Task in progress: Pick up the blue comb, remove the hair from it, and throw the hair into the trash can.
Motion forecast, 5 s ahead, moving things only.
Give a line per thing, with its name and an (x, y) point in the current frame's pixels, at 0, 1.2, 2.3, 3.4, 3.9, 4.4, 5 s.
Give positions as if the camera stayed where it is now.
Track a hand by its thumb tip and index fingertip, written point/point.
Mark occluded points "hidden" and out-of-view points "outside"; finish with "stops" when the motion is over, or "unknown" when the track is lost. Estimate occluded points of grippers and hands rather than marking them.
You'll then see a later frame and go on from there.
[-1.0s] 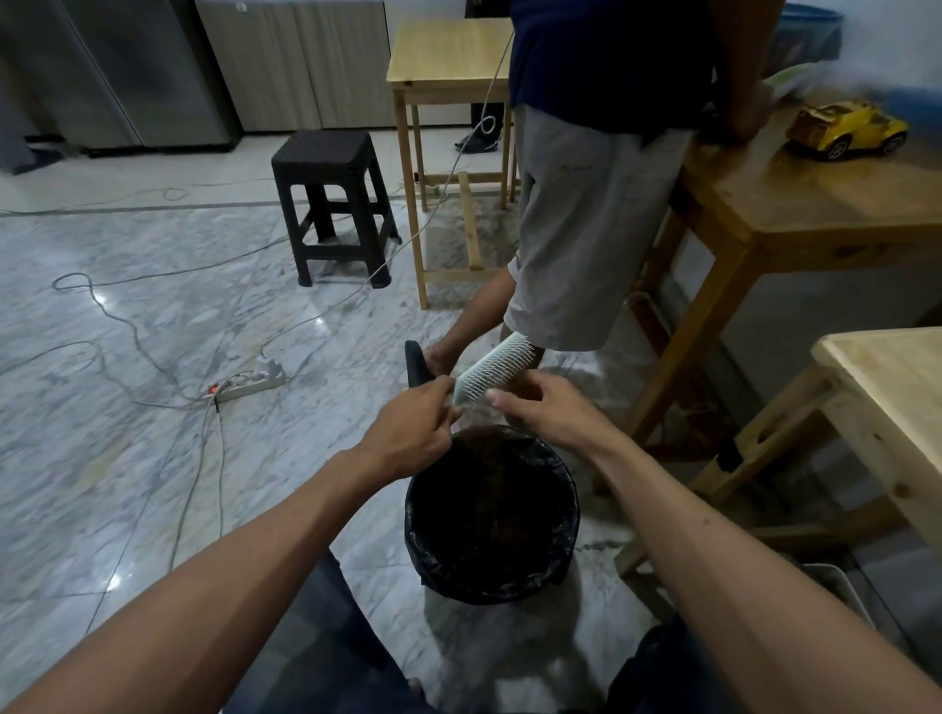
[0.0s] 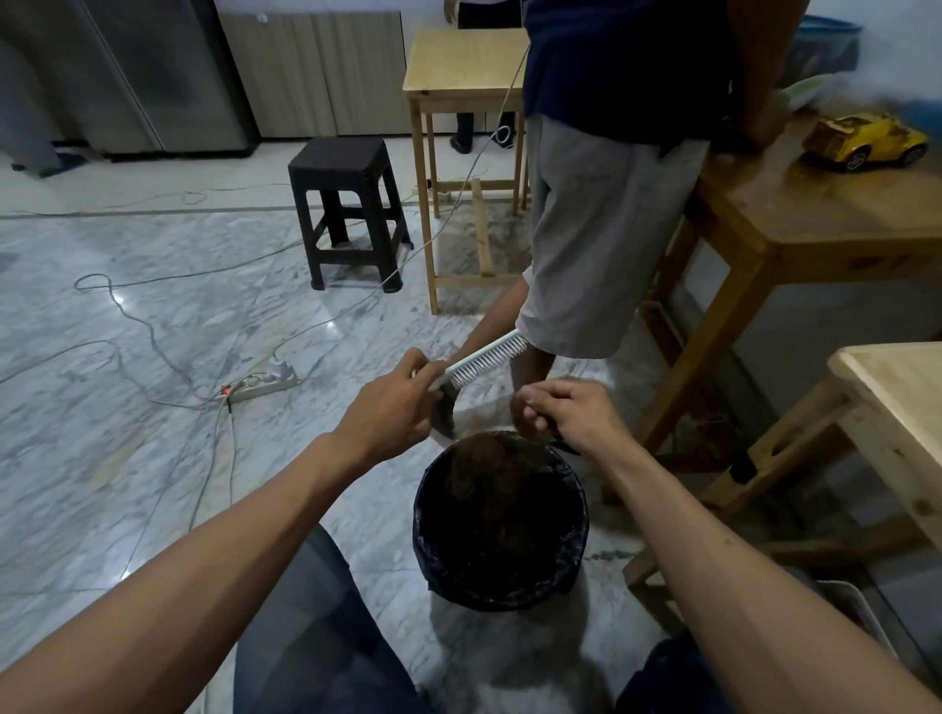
light blue comb: (474, 365) (466, 364) (479, 363) (490, 376) (471, 381) (491, 375) (673, 285)
clump of brown hair: (493, 465) (530, 497) (510, 516) (510, 516) (510, 516) (510, 516) hidden
left hand: (434, 396)/(441, 368) (407, 387)/(419, 365) (410, 393)/(427, 367) (455, 408)/(452, 395) (445, 417)/(437, 412) (486, 396)/(466, 389) (620, 360)/(617, 337)
right hand: (521, 393)/(519, 398) (529, 386)/(522, 416) (535, 380)/(522, 384) (502, 359)/(504, 382) (511, 406)/(509, 424) (511, 360)/(511, 379) (716, 237)/(707, 242)

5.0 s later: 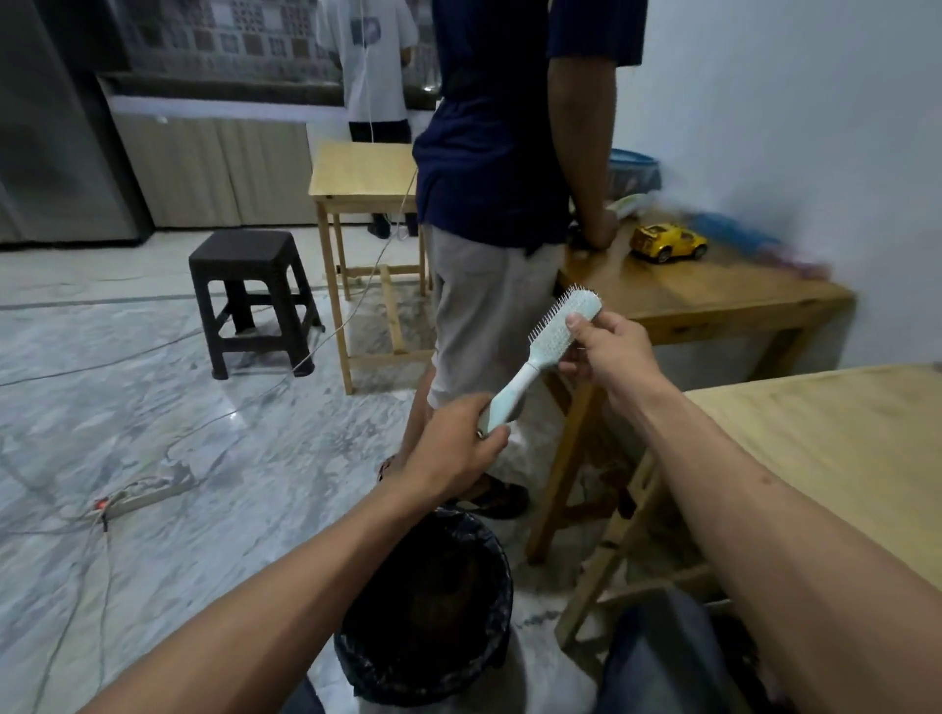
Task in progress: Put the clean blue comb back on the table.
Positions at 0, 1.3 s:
light blue comb: (542, 358) outside
left hand: (508, 422)/(505, 403) outside
right hand: (567, 320)/(562, 323) outside

